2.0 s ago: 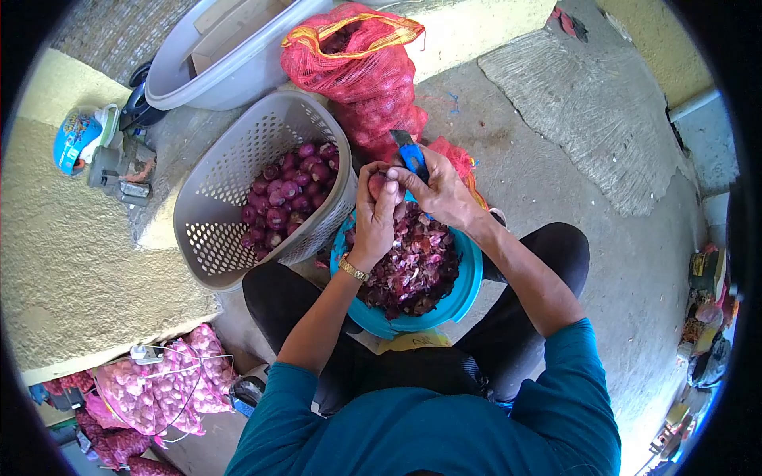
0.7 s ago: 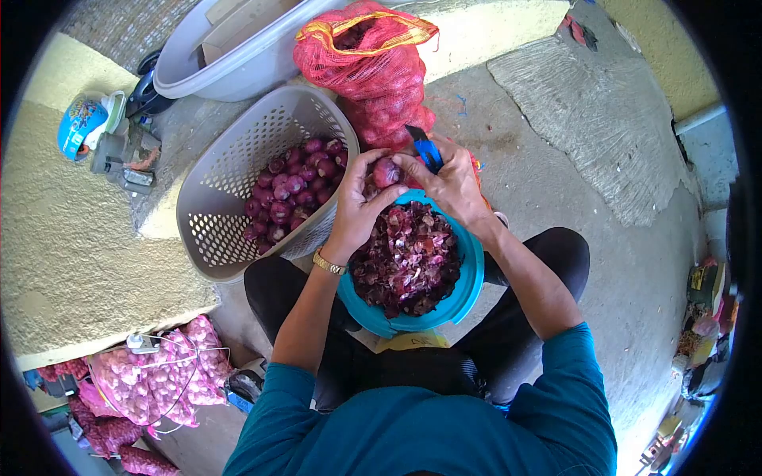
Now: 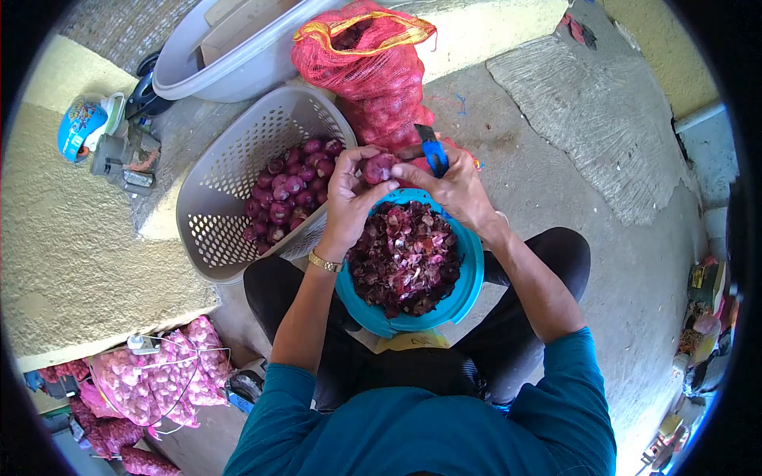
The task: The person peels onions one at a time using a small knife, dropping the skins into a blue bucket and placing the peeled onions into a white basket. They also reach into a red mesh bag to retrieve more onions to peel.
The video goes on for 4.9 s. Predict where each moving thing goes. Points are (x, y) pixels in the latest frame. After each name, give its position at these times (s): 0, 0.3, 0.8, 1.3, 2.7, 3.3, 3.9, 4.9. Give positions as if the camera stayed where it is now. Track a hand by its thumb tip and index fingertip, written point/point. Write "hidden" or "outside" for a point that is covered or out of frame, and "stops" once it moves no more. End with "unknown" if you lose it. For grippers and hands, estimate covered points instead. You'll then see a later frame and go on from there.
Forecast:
blue utility knife: (433, 154) (424, 151) (427, 168) (423, 161) (433, 155) (436, 151) (428, 146) (413, 155)
small red onion: (380, 170) (379, 172) (360, 160) (379, 168) (387, 165) (381, 161) (375, 167) (369, 165)
left hand: (396, 183)/(377, 152) (398, 186)/(376, 155) (370, 166)/(354, 145) (372, 171)/(367, 158) (390, 178)/(376, 155) (386, 175)/(367, 154) (391, 182)/(372, 144) (383, 176)/(364, 155)
right hand: (399, 172)/(400, 159) (398, 161)/(409, 162) (407, 184)/(406, 178) (390, 163)/(393, 170) (402, 145)/(398, 162) (402, 144)/(398, 162) (393, 155)/(396, 159) (380, 149)/(381, 160)

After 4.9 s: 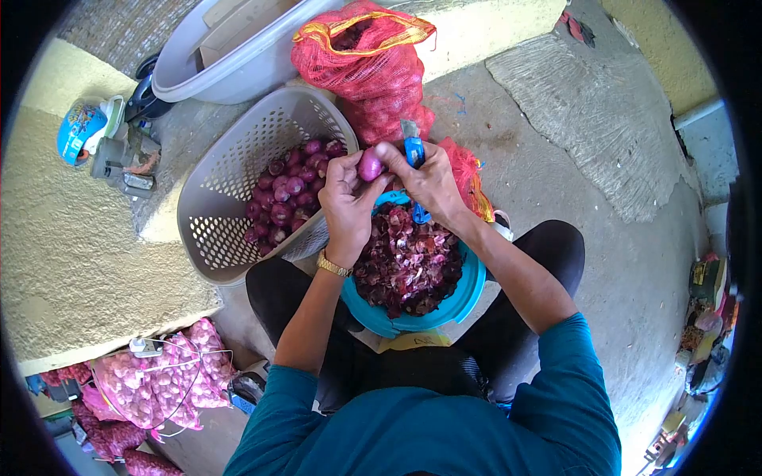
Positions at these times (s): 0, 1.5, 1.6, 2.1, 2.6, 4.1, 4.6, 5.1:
small red onion: (370, 165) (367, 159) (366, 157) (376, 166) (376, 162) (365, 158) (354, 156) (364, 174)
left hand: (385, 176)/(365, 155) (375, 169)/(353, 154) (376, 167)/(351, 148) (378, 180)/(369, 155) (380, 177)/(363, 153) (359, 164)/(355, 148) (335, 162)/(346, 149) (337, 159)/(372, 158)
right hand: (381, 149)/(382, 160) (392, 150)/(389, 165) (395, 144)/(388, 157) (387, 147)/(396, 168) (394, 143)/(398, 169) (394, 143)/(403, 165) (398, 194)/(407, 187) (370, 170)/(371, 156)

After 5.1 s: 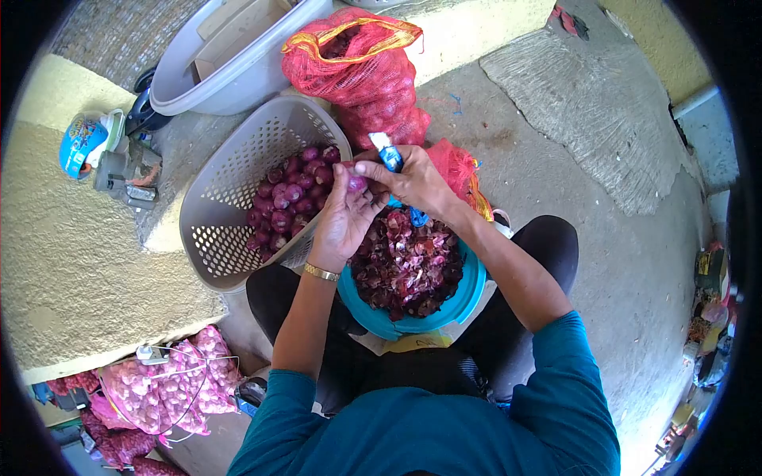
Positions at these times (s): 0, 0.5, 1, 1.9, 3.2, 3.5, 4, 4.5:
blue utility knife: (392, 159) (402, 157) (403, 157) (437, 179) (425, 156) (403, 158) (392, 168) (410, 184)
larger red onion: hidden hidden hidden hidden (373, 171) (375, 185) (366, 182) (378, 187)
left hand: (329, 166)/(363, 164) (325, 166)/(348, 159) (282, 172)/(296, 169) (372, 71)/(362, 57) (385, 190)/(366, 143) (392, 200)/(366, 164) (386, 191)/(377, 176) (396, 193)/(390, 182)
right hand: (360, 175)/(361, 162) (371, 166)/(374, 158) (375, 169)/(380, 166) (423, 180)/(420, 169) (420, 161)/(411, 150) (399, 165)/(397, 159) (397, 180)/(403, 181) (420, 191)/(426, 184)

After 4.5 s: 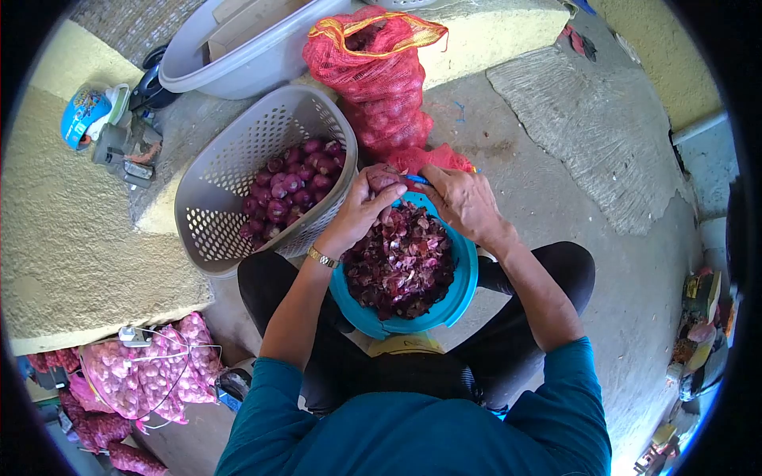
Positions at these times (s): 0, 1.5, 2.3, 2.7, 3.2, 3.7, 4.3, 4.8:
blue utility knife: (416, 180) (416, 191) (420, 196) (414, 196) (417, 190) (414, 183) (422, 188) (415, 192)
larger red onion: (383, 180) (392, 191) (394, 196) (390, 200) (393, 190) (389, 185) stops
left hand: (401, 187)/(395, 177) (407, 199)/(405, 188) (406, 205)/(399, 191) (400, 202)/(405, 193) (406, 196)/(406, 186) (392, 181)/(397, 177) (393, 188)/(400, 183) (397, 197)/(388, 168)
right hand: (424, 187)/(431, 181) (436, 201)/(436, 194) (438, 208)/(437, 197) (435, 211)/(432, 196) (436, 199)/(437, 191) (431, 192)/(434, 186) (429, 197)/(434, 188) (415, 198)/(404, 162)

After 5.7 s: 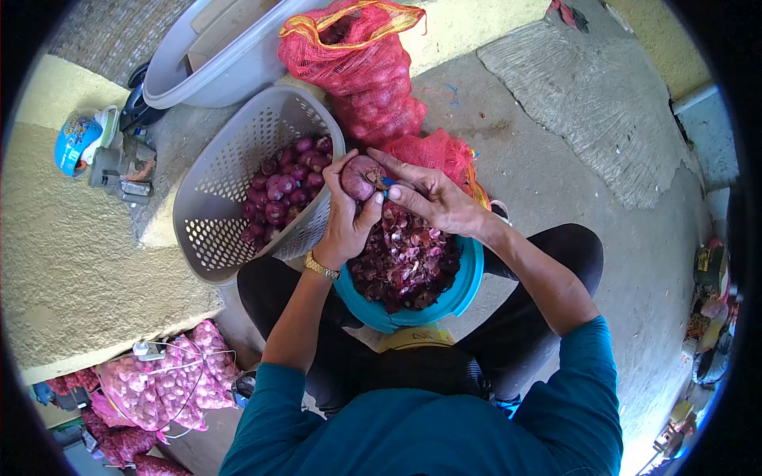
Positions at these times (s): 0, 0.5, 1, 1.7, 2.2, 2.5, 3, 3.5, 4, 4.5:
blue utility knife: (391, 184) (397, 180) (392, 184) (392, 178) (394, 173) (386, 174) (393, 156) (401, 150) (409, 144) (415, 145)
larger red onion: (362, 177) (364, 178) (362, 188) (361, 173) (363, 169) (357, 168) (359, 171) (340, 161) (363, 161) (355, 167)
left hand: (379, 194)/(350, 154) (378, 189)/(368, 161) (345, 171)/(373, 171) (346, 171)/(375, 176) (347, 167)/(373, 164) (334, 164)/(370, 172) (328, 160)/(375, 174) (313, 156)/(355, 158) (336, 154)/(360, 146) (336, 158)/(357, 157)
right hand: (388, 191)/(372, 150) (390, 191)/(378, 163) (387, 194)/(371, 167) (384, 187)/(369, 156) (385, 182)/(380, 153) (378, 182)/(370, 149) (389, 166)/(380, 145) (411, 210)/(414, 198) (410, 151)/(411, 148) (405, 164)/(413, 155)

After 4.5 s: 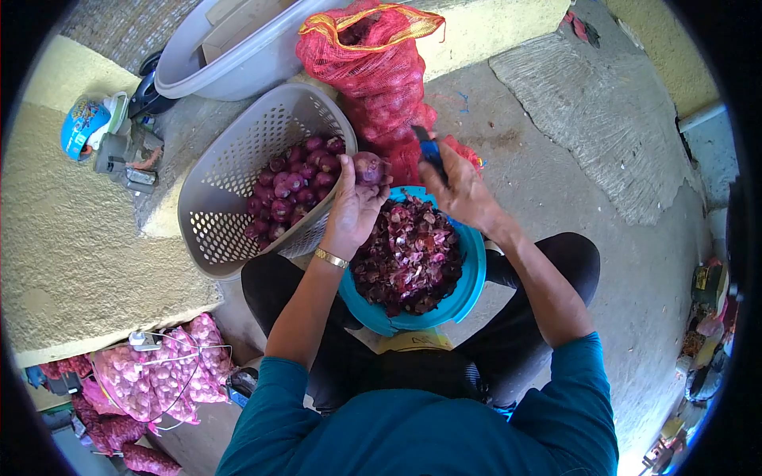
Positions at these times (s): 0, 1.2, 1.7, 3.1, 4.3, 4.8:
blue utility knife: (430, 151) (416, 175) (412, 173) (445, 158) (428, 165) (433, 150)
larger red onion: (368, 169) (390, 174) (388, 172) (376, 179) (399, 189) (393, 177)
left hand: (350, 159)/(371, 159) (405, 181)/(398, 172) (405, 180)/(396, 168) (388, 186)/(383, 173) (415, 200)/(406, 178) (412, 192)/(392, 155)
right hand: (419, 169)/(426, 161) (428, 183)/(436, 182) (433, 185)/(435, 177) (460, 174)/(459, 167) (415, 181)/(422, 177) (407, 161)/(413, 173)

